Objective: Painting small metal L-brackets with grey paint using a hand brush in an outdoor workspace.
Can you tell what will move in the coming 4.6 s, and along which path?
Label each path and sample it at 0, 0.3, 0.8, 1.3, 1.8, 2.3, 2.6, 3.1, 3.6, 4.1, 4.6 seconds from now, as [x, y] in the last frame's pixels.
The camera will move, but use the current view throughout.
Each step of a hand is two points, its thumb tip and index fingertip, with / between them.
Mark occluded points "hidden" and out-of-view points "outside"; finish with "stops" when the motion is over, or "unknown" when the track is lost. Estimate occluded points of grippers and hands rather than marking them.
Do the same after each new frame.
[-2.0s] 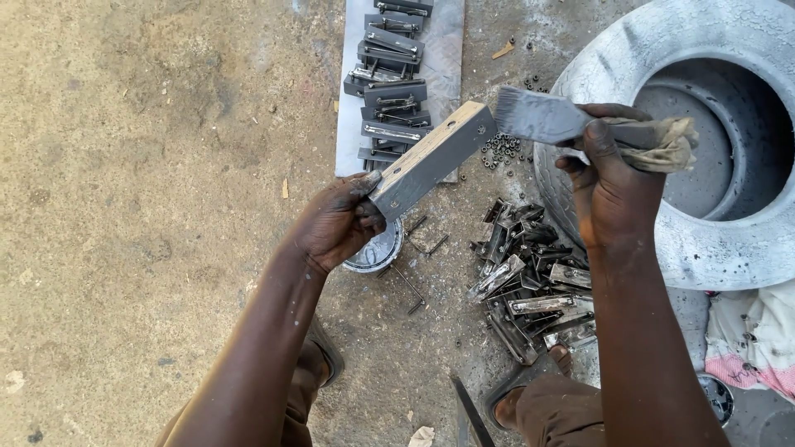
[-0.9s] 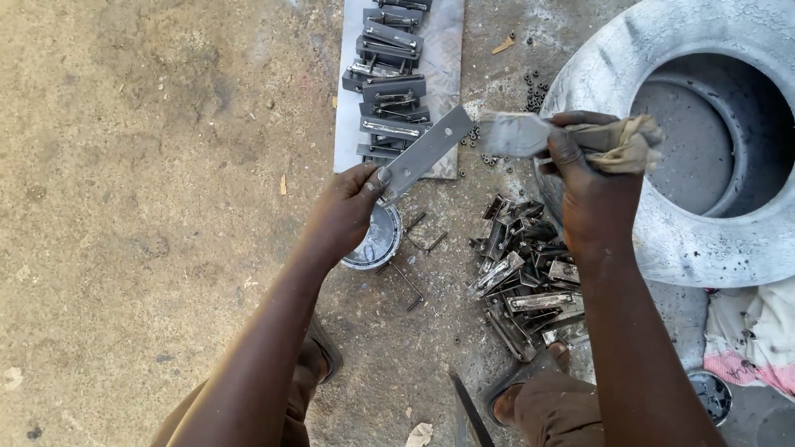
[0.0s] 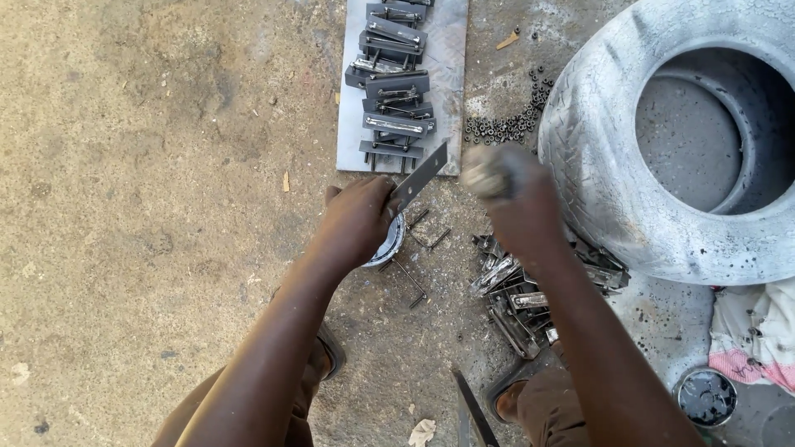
grey metal L-bracket: [419, 179] [437, 249] [409, 194] [409, 171] [331, 116] [316, 101] [338, 105] [356, 114] [418, 155] [413, 156] [420, 156]
paintbrush with rag-wrapped handle: [489, 174] [437, 218] [428, 220] [471, 176] [396, 217] [388, 204] [400, 232] [385, 249] [481, 169] [492, 158] [479, 161]
left hand: [398, 201]/[392, 203] [407, 224]/[410, 225] [412, 196]/[411, 225] [384, 188]/[389, 192] [308, 143]/[316, 139] [291, 127]/[312, 135] [308, 132]/[328, 140] [318, 138]/[340, 144] [375, 169]/[388, 179] [367, 170]/[381, 175] [372, 175]/[387, 178]
right hand: [479, 174]/[477, 165] [454, 233]/[443, 212] [418, 213]/[433, 214] [447, 168]/[457, 172] [397, 217]/[403, 217] [371, 210]/[380, 221] [395, 230]/[410, 236] [391, 250]/[387, 249] [507, 149]/[489, 159] [518, 134]/[513, 144] [501, 138]/[487, 146]

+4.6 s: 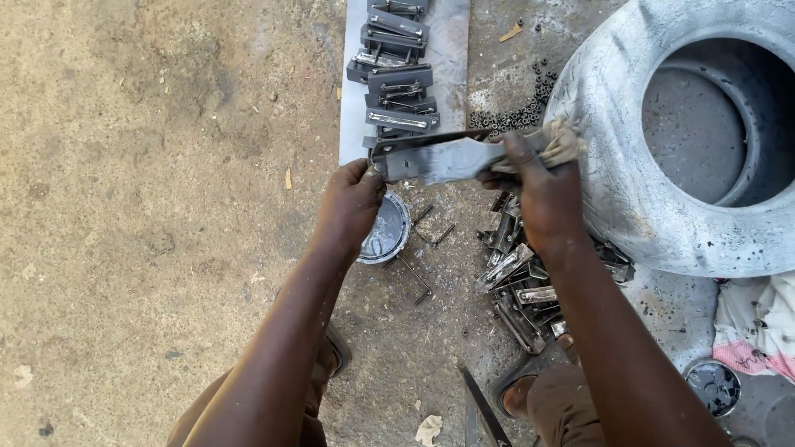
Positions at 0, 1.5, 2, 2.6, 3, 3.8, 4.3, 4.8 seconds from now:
grey metal L-bracket: [429, 151] [428, 150] [426, 170] [421, 159] [431, 160] [422, 139] stops
paintbrush with rag-wrapped handle: [491, 155] [453, 160] [470, 176] [497, 137] [490, 134] [513, 140] [554, 115] [530, 122]
left hand: [380, 171]/[395, 174] [387, 174]/[400, 187] [396, 180]/[396, 202] [382, 180]/[396, 192] [390, 180]/[401, 191] [378, 168]/[386, 177] [371, 165]/[369, 180] [377, 167]/[371, 173]
right hand: [514, 132]/[498, 140] [460, 164]/[459, 143] [465, 190]/[456, 163] [491, 141]/[491, 144] [498, 130]/[493, 130] [506, 135]/[516, 131] [547, 114]/[555, 105] [530, 121]/[534, 113]

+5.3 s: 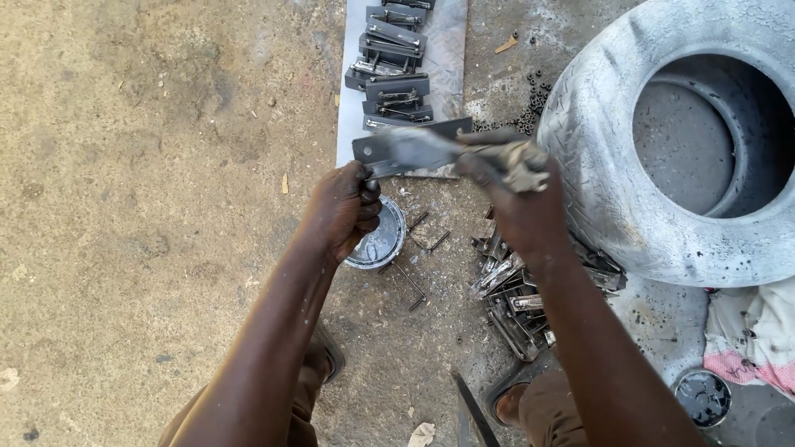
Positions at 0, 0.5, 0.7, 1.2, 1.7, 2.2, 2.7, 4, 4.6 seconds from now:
grey metal L-bracket: [414, 145] [417, 148] [420, 147] [411, 140] [411, 140] [411, 144] [432, 185] [428, 156] [393, 138]
paintbrush with rag-wrapped handle: [462, 153] [550, 120] [531, 125] [556, 120] [538, 133] [552, 120] [493, 145] [534, 149] [500, 140]
left hand: [375, 176]/[373, 184] [377, 177]/[375, 182] [379, 177]/[374, 182] [371, 170]/[365, 179] [363, 160]/[357, 183] [370, 171]/[371, 180] [403, 188]/[396, 201] [374, 168]/[397, 169] [362, 166]/[377, 162]
right hand: [458, 164]/[466, 147] [555, 108]/[558, 106] [528, 118]/[536, 114] [560, 118]/[555, 110] [536, 143]/[542, 124] [548, 115]/[558, 109] [505, 131]/[505, 127] [544, 129]/[548, 138] [512, 138]/[522, 133]

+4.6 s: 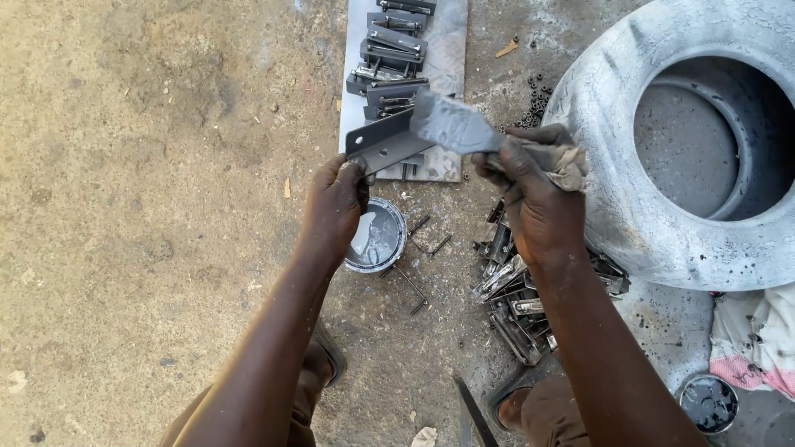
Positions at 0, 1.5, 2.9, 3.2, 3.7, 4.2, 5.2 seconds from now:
grey metal L-bracket: [391, 142] [436, 180] [421, 119] [428, 118] [431, 137] [414, 159] [418, 232]
paintbrush with rag-wrapped handle: [497, 143] [557, 158] [483, 158] [583, 118] [628, 110] [422, 206] [458, 199]
left hand: [361, 169]/[376, 165] [380, 185]/[387, 185] [399, 196]/[395, 201] [404, 202]/[393, 210] [385, 180]/[387, 197] [393, 186]/[401, 198] [399, 215]/[392, 220]
right hand: [508, 141]/[518, 136] [562, 142]/[572, 149] [492, 147]/[482, 161] [605, 102]/[584, 115] [658, 102]/[643, 110] [417, 207]/[422, 207] [447, 209]/[447, 191]

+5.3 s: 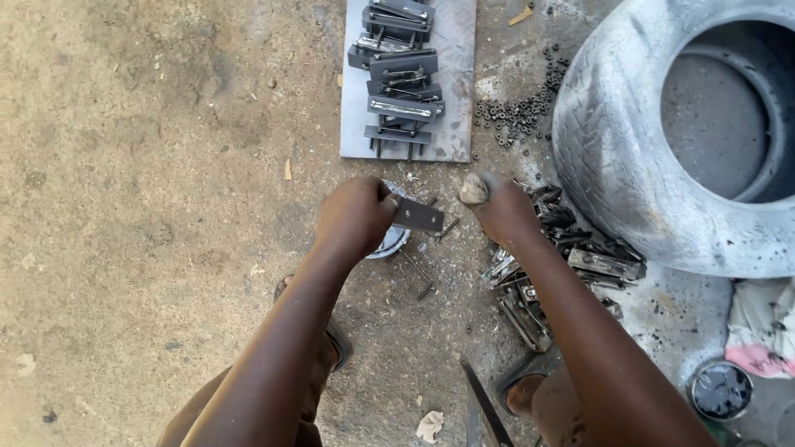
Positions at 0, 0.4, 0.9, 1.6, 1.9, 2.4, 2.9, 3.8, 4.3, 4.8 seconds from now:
grey metal L-bracket: [417, 215] [414, 155] [471, 130] [460, 149] [467, 148] [469, 151] [468, 152] [457, 236] [485, 176] [444, 185]
paintbrush with rag-wrapped handle: [473, 190] [417, 219] [452, 222] [554, 233] [531, 233] [529, 225] [524, 223] [490, 228] [510, 189] [472, 201]
U-shaped two-bolt clamp: [442, 226] [442, 226] [464, 212] [528, 173] [510, 172] [509, 167] [505, 167] [467, 266] [458, 191] [421, 185]
left hand: [396, 200]/[392, 208] [383, 185]/[389, 186] [401, 167]/[412, 166] [405, 175]/[411, 167] [411, 175]/[418, 165] [414, 177]/[420, 165] [415, 176]/[421, 164] [438, 228]/[460, 232] [413, 187]/[403, 186] [454, 194]/[433, 218]
right hand: [463, 201]/[467, 190] [431, 231]/[436, 232] [432, 225]/[437, 216] [563, 173]/[550, 171] [537, 172]/[522, 174] [543, 165]/[529, 165] [534, 162]/[526, 165] [497, 242]/[467, 211] [492, 210]/[501, 196] [446, 214]/[457, 212]

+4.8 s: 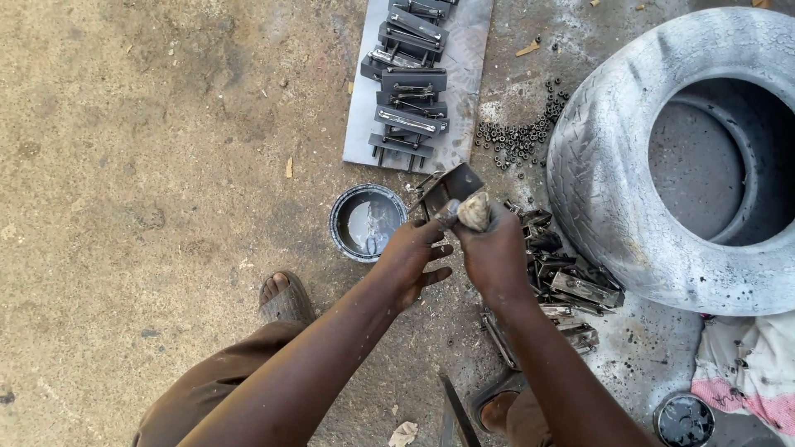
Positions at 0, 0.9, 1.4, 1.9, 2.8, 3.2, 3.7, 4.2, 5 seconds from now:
grey metal L-bracket: [447, 195] [406, 149] [359, 106] [319, 66] [370, 92] [378, 102] [381, 108] [376, 144] [373, 233]
paintbrush with rag-wrapped handle: [472, 212] [529, 220] [448, 213] [447, 213] [445, 211] [545, 182] [510, 198] [535, 195] [449, 228]
U-shaped two-bolt clamp: [426, 192] [406, 140] [360, 91] [309, 44] [375, 88] [388, 106] [397, 124] [386, 127] hidden
left hand: [457, 203]/[432, 226] [427, 197]/[357, 147] [386, 165]/[311, 100] [346, 119]/[270, 85] [395, 167]/[308, 77] [387, 177]/[329, 84] [388, 179]/[347, 99] [391, 190]/[335, 123] [367, 231]/[326, 225]
right hand: [447, 222]/[457, 221] [504, 194]/[504, 201] [441, 213]/[444, 212] [367, 213]/[372, 218] [445, 212]/[451, 208] [576, 190]/[562, 199] [535, 195]/[521, 196] [555, 193]/[548, 192] [447, 230]/[447, 223]

